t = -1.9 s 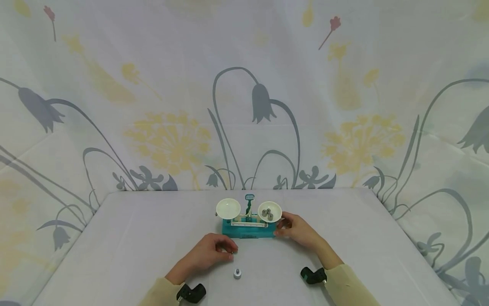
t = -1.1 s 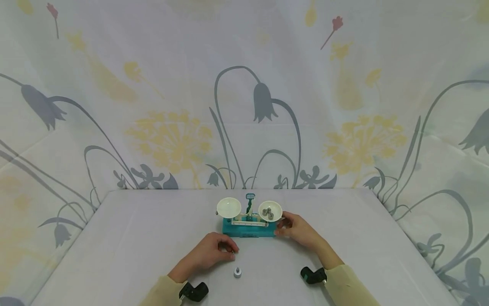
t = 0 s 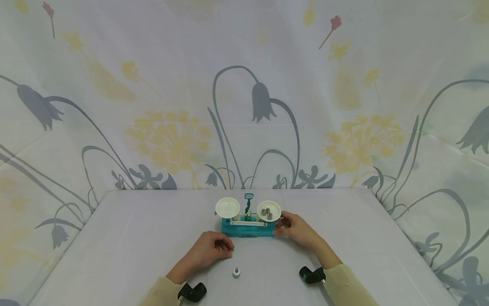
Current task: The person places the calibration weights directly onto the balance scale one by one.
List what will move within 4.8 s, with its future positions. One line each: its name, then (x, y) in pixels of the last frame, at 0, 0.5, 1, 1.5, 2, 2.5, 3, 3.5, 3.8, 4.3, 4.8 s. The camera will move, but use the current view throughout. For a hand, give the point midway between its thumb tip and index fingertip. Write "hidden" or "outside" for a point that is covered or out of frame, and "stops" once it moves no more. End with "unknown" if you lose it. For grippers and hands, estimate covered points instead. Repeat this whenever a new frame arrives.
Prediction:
small metal calibration weight: (231, 251) (230, 250) (231, 249) (231, 246) (230, 246) (229, 244) (229, 244) (229, 243) (228, 243) (228, 241) hidden
left hand: (235, 250) (234, 250) (235, 248) (234, 246) (234, 245) (233, 245) (232, 244) (232, 242) (232, 241) (232, 239) (232, 236)

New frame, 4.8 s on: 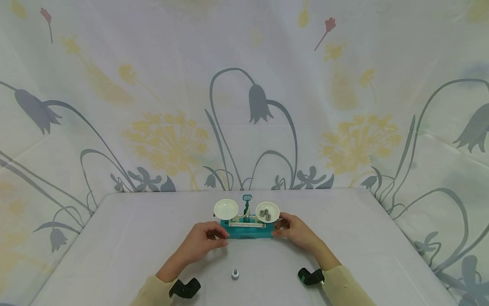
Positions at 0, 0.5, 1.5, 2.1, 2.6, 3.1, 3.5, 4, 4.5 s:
left hand: (230, 238) (229, 235) (226, 225) (226, 217) (226, 211) (227, 208) (229, 207) (231, 204) (233, 203)

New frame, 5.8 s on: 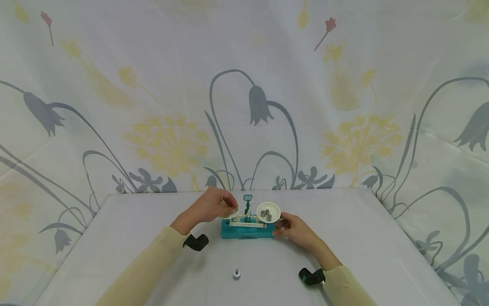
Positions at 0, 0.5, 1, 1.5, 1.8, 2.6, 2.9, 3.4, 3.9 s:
left hand: (238, 209) (237, 208) (236, 207) (233, 208) (233, 209) (230, 216) (228, 219) (227, 223) (228, 231)

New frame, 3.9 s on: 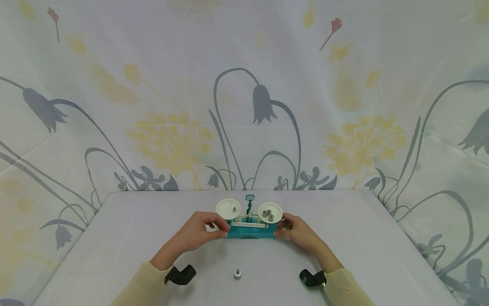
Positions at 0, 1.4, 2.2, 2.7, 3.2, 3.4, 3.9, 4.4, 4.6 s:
left hand: (230, 231) (237, 258) (240, 266) (242, 269) stops

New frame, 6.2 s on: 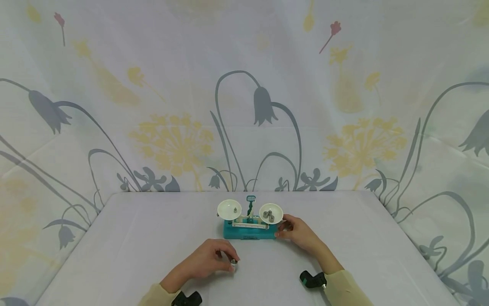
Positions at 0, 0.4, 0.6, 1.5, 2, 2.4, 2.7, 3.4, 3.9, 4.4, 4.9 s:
large silver calibration weight: (234, 262) (233, 261) (232, 259) (230, 250) (228, 243) (225, 236) (223, 231) (217, 220) (218, 213) (218, 204) (220, 200)
left hand: (239, 263) (239, 261) (238, 259) (236, 249) (234, 243) (231, 237) (229, 233) (224, 221) (223, 213) (223, 205) (225, 201)

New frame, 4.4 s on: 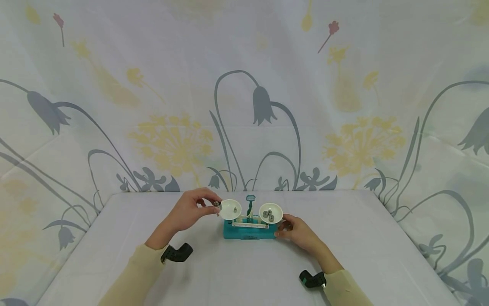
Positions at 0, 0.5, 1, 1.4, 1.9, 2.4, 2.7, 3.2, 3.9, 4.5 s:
large silver calibration weight: (218, 204) (220, 200) (221, 200) (223, 201) (224, 202) (225, 203) (226, 204) (227, 206) stops

